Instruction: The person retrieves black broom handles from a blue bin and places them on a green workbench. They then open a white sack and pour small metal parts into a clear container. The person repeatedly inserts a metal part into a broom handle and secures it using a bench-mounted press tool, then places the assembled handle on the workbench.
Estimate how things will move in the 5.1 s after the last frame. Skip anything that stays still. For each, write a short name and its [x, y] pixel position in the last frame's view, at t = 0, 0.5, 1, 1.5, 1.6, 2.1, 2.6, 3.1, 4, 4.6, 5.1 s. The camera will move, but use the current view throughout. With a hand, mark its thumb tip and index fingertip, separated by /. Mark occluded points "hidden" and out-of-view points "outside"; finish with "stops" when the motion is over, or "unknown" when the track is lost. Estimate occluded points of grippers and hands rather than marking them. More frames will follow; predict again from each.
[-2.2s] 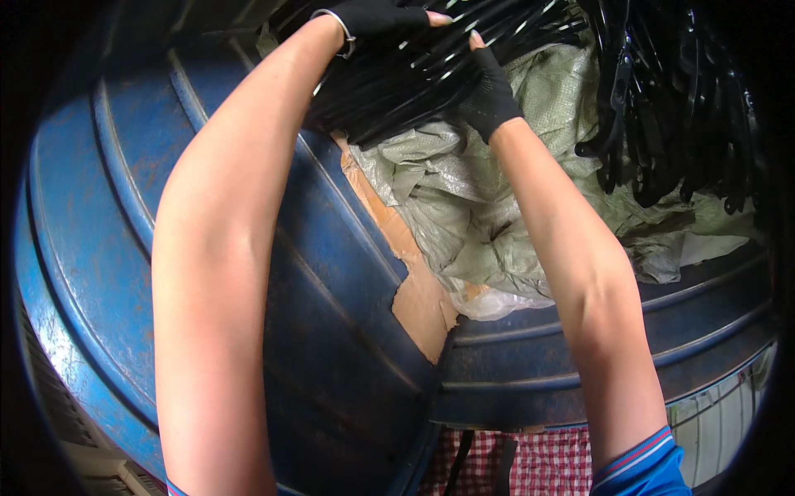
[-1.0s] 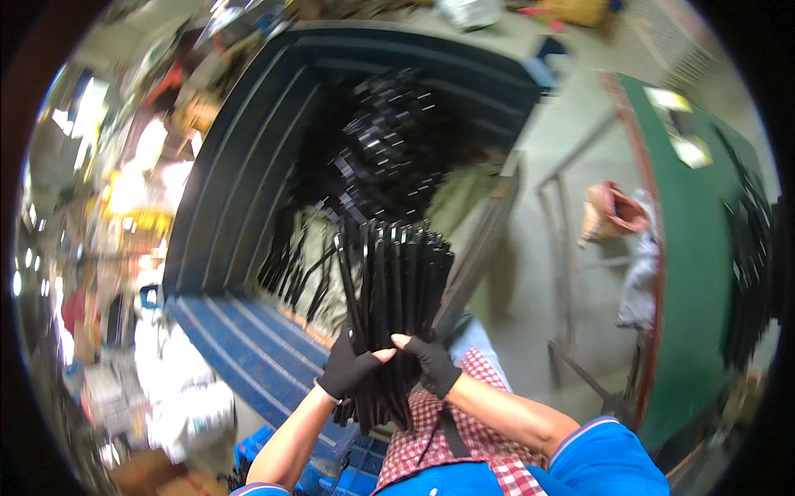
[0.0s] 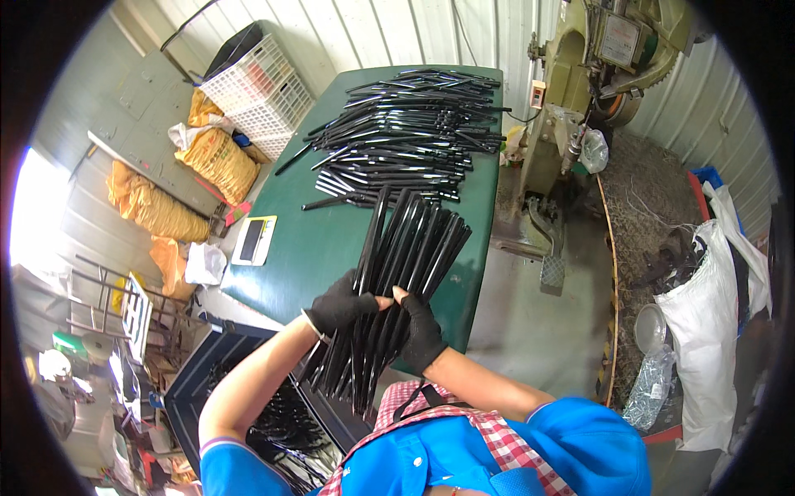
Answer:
large bundle of black tubes: [388, 291] [382, 137] [394, 151] [389, 170] [389, 170] hidden hidden hidden hidden hidden hidden
left hand: [388, 301]/[387, 281] [381, 139]/[386, 139] [411, 132]/[420, 103] [384, 127]/[388, 104] [379, 126]/[382, 103] [314, 294]/[310, 284] [395, 458]/[391, 455] [355, 474]/[358, 473] [339, 478]/[330, 481] [314, 490]/[306, 494] [294, 493]/[291, 492]
right hand: [399, 291]/[386, 289] [397, 139]/[388, 135] [410, 138]/[400, 136] [406, 168]/[395, 186] [409, 177]/[399, 201] [402, 233]/[397, 243] [358, 399]/[362, 405] [322, 455]/[326, 457] [322, 470]/[326, 471] [320, 483]/[321, 483] [318, 481]/[321, 483]

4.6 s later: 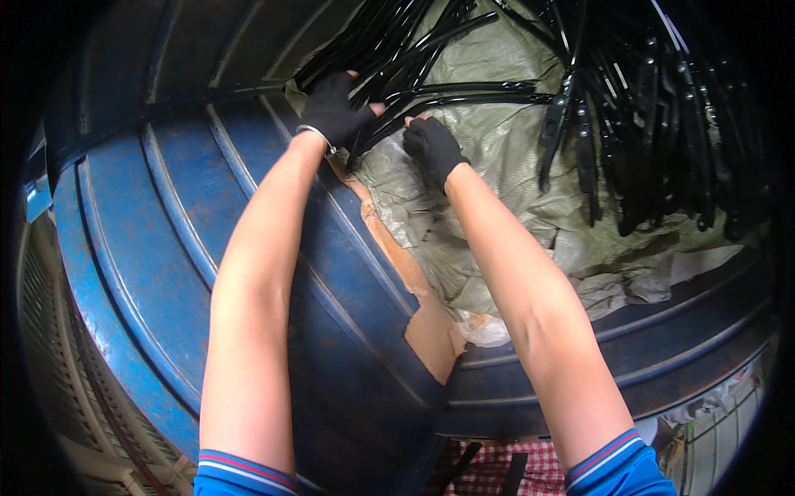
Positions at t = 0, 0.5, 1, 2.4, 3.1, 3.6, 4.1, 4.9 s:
smaller bundle of black tubes: [385, 64] [404, 73] [413, 76] [439, 267] hidden hidden hidden hidden
left hand: [375, 105]/[350, 73] [334, 32]/[335, 22] [388, 37]/[385, 35] [407, 171]/[403, 172] unknown
right hand: [409, 120]/[410, 125] [413, 113]/[407, 116] [416, 107]/[405, 113] [415, 189]/[405, 192] unknown

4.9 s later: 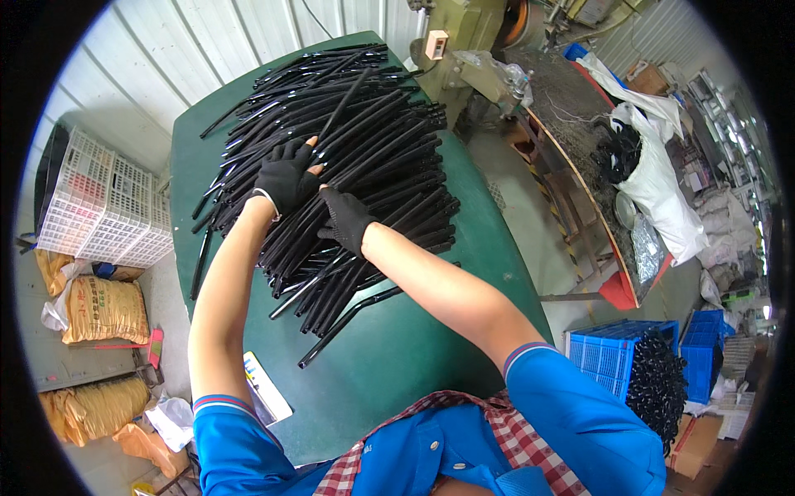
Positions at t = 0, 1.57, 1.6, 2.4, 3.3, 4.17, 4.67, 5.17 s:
large white woven sack: [657, 196] [657, 196] [657, 196] [658, 187] [631, 195] [651, 164] [669, 139] [673, 157]
pile of curved black parts: [619, 151] [619, 151] [619, 151] [619, 151] [588, 146] [579, 83] [609, 70] [612, 90]
left hand: [318, 170]/[312, 138] [575, 259]/[573, 246] [575, 255]/[572, 242] [612, 180]/[611, 168] [604, 173]/[598, 173] [586, 169]/[579, 142] [553, 124]/[548, 107] [702, 118]/[696, 110]

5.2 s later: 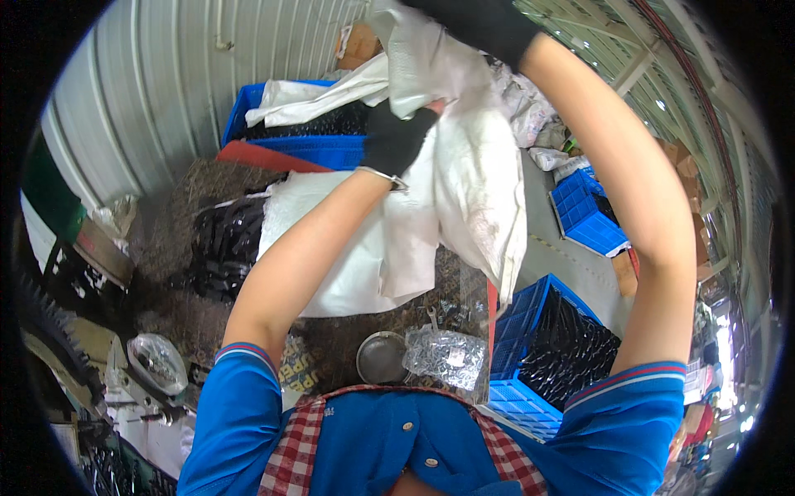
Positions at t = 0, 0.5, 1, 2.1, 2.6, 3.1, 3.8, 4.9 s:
large white woven sack: [410, 211] [406, 191] [423, 153] [391, 215] [404, 213] [435, 198] [454, 241] [457, 231]
pile of curved black parts: [227, 246] [227, 246] hidden [230, 253] [220, 248] [261, 266] [281, 284] [281, 284]
left hand: [428, 109]/[408, 93] [414, 116]/[403, 104] [373, 50]/[366, 41] [254, 299]/[230, 310] [218, 288]/[205, 296] [227, 307]/[213, 310] [251, 343]/[232, 337] [404, 332]/[403, 322]
right hand: outside [483, 203]/[491, 175] [517, 189]/[535, 148] [420, 163]/[417, 155] [513, 122]/[502, 115] [554, 114]/[546, 111] [535, 221]/[533, 224] [434, 354]/[430, 345]

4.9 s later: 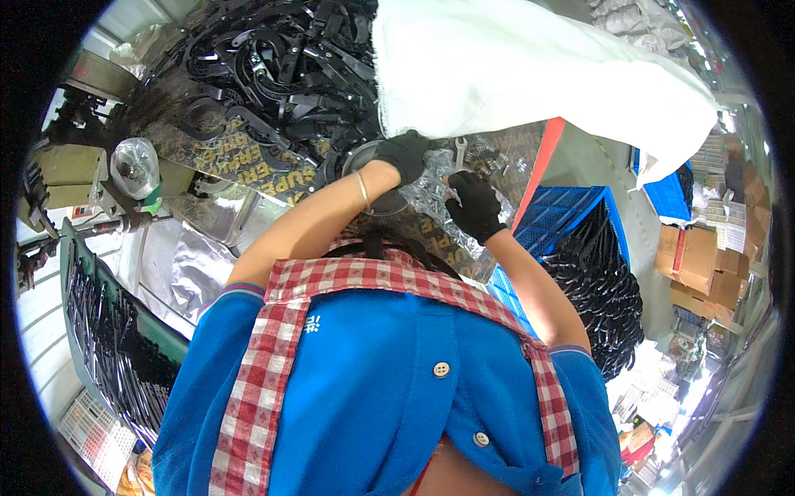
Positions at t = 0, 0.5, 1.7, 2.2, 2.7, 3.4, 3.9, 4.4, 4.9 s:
clear plastic bag of rivets: [445, 198] [472, 202] [474, 211] [472, 213] [477, 214] [463, 220] [470, 215] [453, 216] [447, 215]
left hand: [422, 157]/[426, 146] [428, 157]/[423, 159] [449, 164]/[459, 149] [455, 171]/[450, 167] [456, 208]/[464, 183] [443, 232]/[451, 219] [437, 231]/[440, 221] [422, 220]/[419, 215] [400, 217]/[397, 213]
right hand: [450, 198]/[448, 184] [434, 198]/[427, 180] [483, 237]/[485, 230] [473, 234]/[479, 230] [475, 235]/[480, 229] [449, 202]/[450, 186] [440, 194]/[441, 190] [430, 189]/[425, 172] [395, 167]/[388, 162]

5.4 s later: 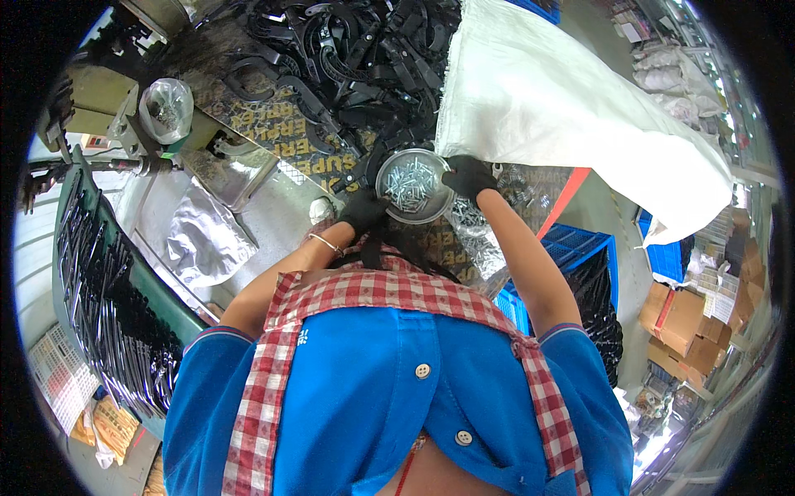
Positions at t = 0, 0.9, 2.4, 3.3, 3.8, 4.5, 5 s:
clear plastic bag of rivets: [478, 236] [478, 236] [478, 236] [494, 238] [502, 243] hidden hidden
round metal bowl: [414, 186] hidden hidden [402, 179] [444, 187] [461, 175] hidden
left hand: [388, 200]/[380, 197] [232, 198]/[247, 203] [239, 216]/[249, 225] [367, 193]/[367, 189] [411, 196]/[401, 173] [267, 293]/[262, 287] [210, 390]/[200, 381]

